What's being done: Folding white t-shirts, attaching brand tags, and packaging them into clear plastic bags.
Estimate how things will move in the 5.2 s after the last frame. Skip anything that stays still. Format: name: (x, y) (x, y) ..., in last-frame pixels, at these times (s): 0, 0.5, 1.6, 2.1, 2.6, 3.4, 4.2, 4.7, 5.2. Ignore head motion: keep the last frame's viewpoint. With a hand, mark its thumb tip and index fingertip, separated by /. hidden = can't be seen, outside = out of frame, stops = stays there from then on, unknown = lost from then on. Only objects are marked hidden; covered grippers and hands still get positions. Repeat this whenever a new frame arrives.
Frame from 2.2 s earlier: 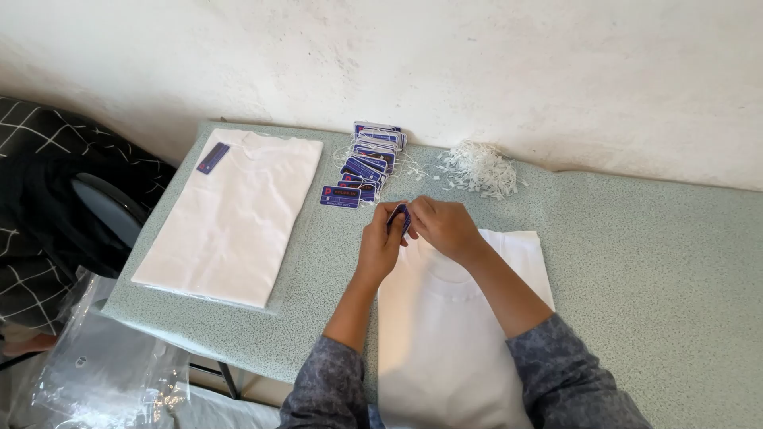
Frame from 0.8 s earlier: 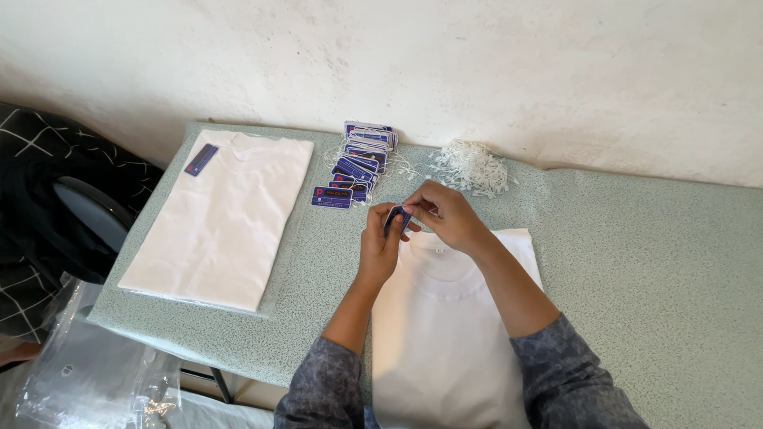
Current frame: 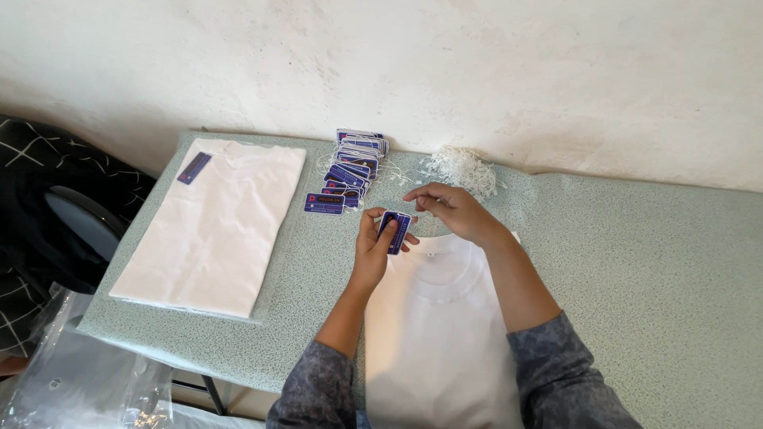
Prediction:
purple brand tag with string: (395, 232) (400, 235) (428, 293) (438, 315) stops
left hand: (395, 220)/(391, 212) (399, 224)/(396, 217) (421, 280)/(422, 263) (426, 267)/(421, 253) (429, 249)/(428, 243) (419, 257)/(414, 255) stops
right hand: (421, 198)/(406, 198) (406, 213)/(399, 218) (446, 230)/(443, 232) (432, 247)/(430, 246) (434, 242)/(431, 245) (432, 259)/(437, 248) stops

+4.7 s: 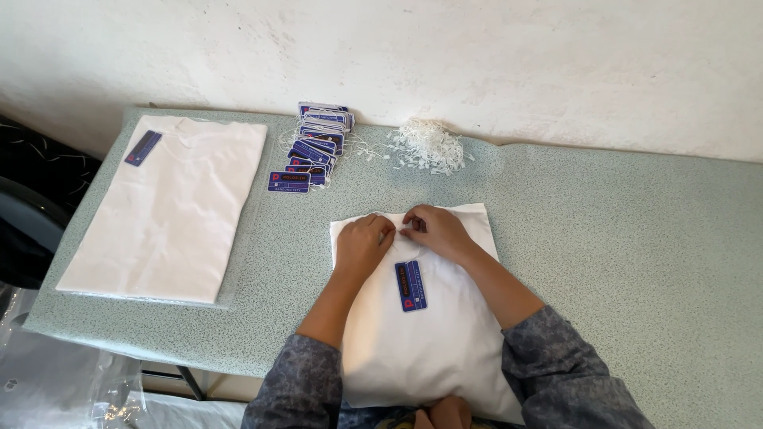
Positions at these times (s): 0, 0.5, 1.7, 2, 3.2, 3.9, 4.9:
left hand: (391, 232)/(388, 229) (395, 233)/(391, 231) (391, 234)/(386, 231) (395, 233)/(390, 231) (394, 229)/(389, 226) (403, 229)/(402, 226) (406, 232)/(405, 227)
right hand: (405, 234)/(406, 224) (405, 235)/(407, 225) (404, 235)/(407, 229) (402, 234)/(407, 227) (402, 234)/(405, 229) (417, 223)/(414, 220) (423, 230)/(417, 228)

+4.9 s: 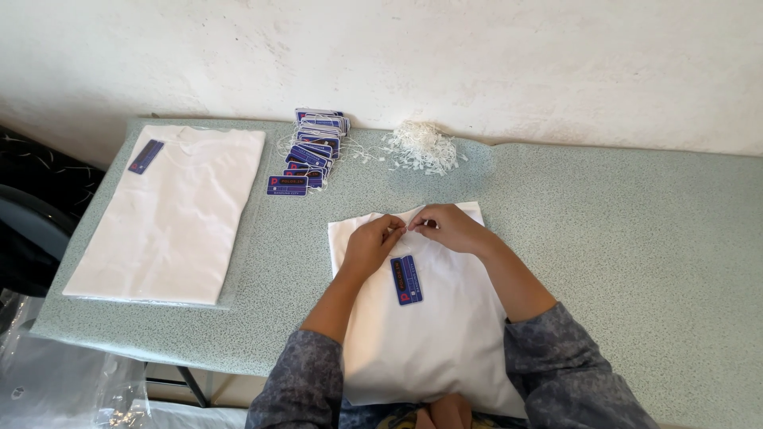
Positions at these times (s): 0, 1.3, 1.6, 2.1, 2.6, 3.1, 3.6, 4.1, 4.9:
purple brand tag with string: (405, 280) (407, 279) (406, 280) (404, 272) (407, 272) (415, 304) (503, 257) stops
folded white t-shirt: (423, 310) (423, 310) (423, 309) (422, 307) (420, 309) (423, 310) (424, 308) (479, 271) (517, 270)
left hand: (402, 232)/(401, 227) (401, 231)/(400, 226) (402, 233)/(401, 228) (391, 234)/(385, 224) (409, 261)/(396, 246) (422, 306)/(410, 277) (393, 285)/(372, 251) (445, 236)/(424, 201) (492, 322)/(479, 270)
right hand: (418, 229)/(412, 228) (409, 223)/(407, 220) (408, 226)/(408, 223) (415, 219)/(414, 217) (409, 223)/(409, 219) (418, 224)/(412, 220) (428, 272)/(431, 239) (509, 221)/(532, 193) (531, 299)/(553, 262)

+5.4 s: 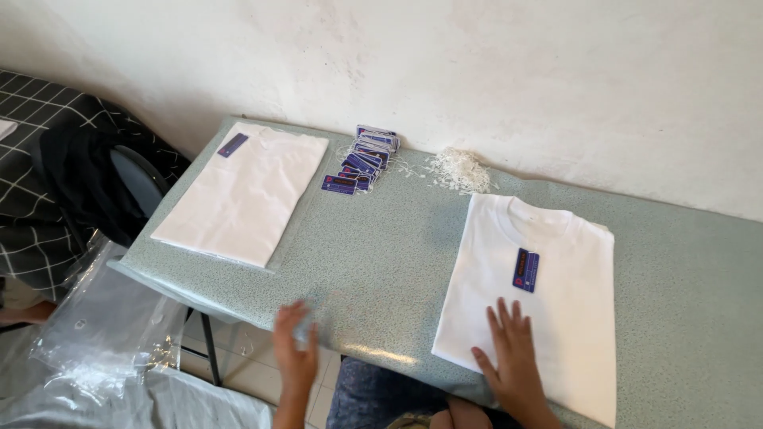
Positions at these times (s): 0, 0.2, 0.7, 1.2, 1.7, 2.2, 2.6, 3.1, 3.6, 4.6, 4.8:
clear plastic bag: hidden hidden hidden (100, 313) (100, 313) (88, 323) (84, 324) (67, 322) (33, 325) (373, 317) (375, 313)
left hand: (312, 324)/(307, 310) (240, 364)/(230, 361) (312, 420)/(308, 420) (229, 389)/(238, 391) (134, 354)/(126, 360) (112, 382)/(111, 399) (111, 392)/(136, 386) (79, 373)/(76, 370) outside (430, 397)/(424, 341) (427, 405)/(425, 336)
right hand: (475, 350)/(489, 306) (395, 371)/(396, 328) (361, 347)/(362, 309) (359, 345)/(358, 307) (367, 343)/(366, 304) (356, 339)/(357, 302) (354, 341)/(355, 303) (355, 340)/(355, 302) (347, 339)/(349, 305) (514, 314)/(483, 286) (461, 341)/(475, 288)

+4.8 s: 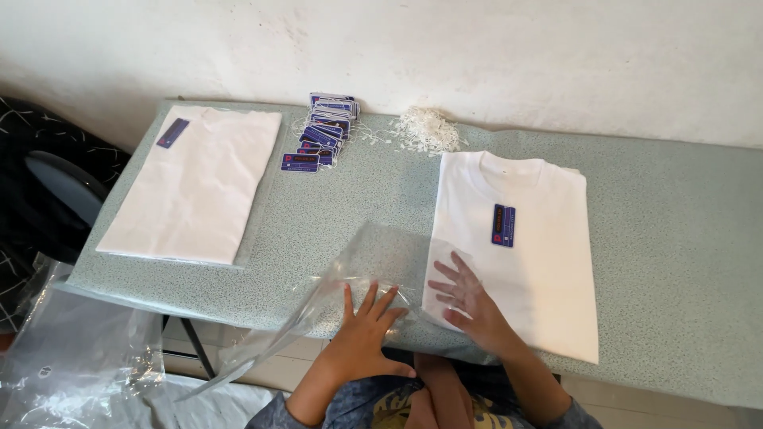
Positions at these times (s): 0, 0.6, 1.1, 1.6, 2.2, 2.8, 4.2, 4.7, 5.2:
folded white t-shirt: (511, 250) (511, 250) (511, 250) (511, 250) (514, 251) (563, 265) (564, 225) (503, 252) (615, 254)
clear plastic bag: (352, 296) (330, 253) (312, 205) (328, 231) (338, 234) (338, 234) (338, 234) (333, 237) (277, 236)
left hand: (416, 378)/(407, 309) (321, 273)/(303, 244) (361, 287)/(338, 246) (386, 294)/(380, 276) (384, 289)/(380, 279) (380, 285)/(376, 277) (380, 290)/(380, 276) (371, 284)/(370, 274) (252, 286)/(254, 273)
right hand: (442, 310)/(452, 253) (428, 249)/(412, 247) (423, 252)/(421, 234) (494, 273)/(504, 241) (597, 306)/(603, 301) (498, 343)/(508, 314) (577, 221)/(567, 200) (534, 262)/(516, 245) (631, 247)/(623, 219)

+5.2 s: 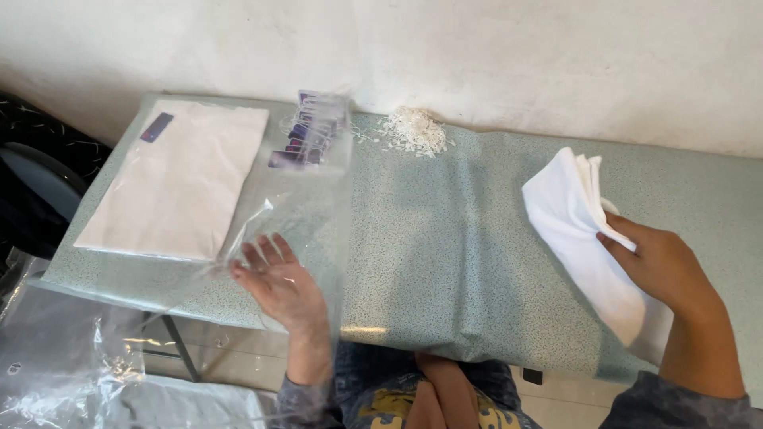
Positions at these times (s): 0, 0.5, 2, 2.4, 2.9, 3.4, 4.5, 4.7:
folded white t-shirt: (593, 248) (568, 265) (567, 267) (502, 250) (500, 264) (491, 286) (503, 315) (503, 320)
clear plastic bag: (262, 226) (277, 206) (352, 228) (358, 215) (359, 210) (352, 218) (357, 213) (357, 213)
left hand: (236, 274)/(238, 261) (265, 282)/(281, 280) (367, 307)/(373, 300) (397, 276)/(400, 276) (389, 276)/(394, 274) (389, 274)/(393, 272) (391, 283)/(395, 277) (398, 286)/(399, 277)
right hand: (606, 241)/(600, 214) (580, 257)/(575, 235) (597, 273)/(587, 242) (545, 276)/(524, 244) (536, 275)/(508, 252) (475, 316)/(446, 288) (460, 362)/(480, 301) (429, 332)/(446, 290)

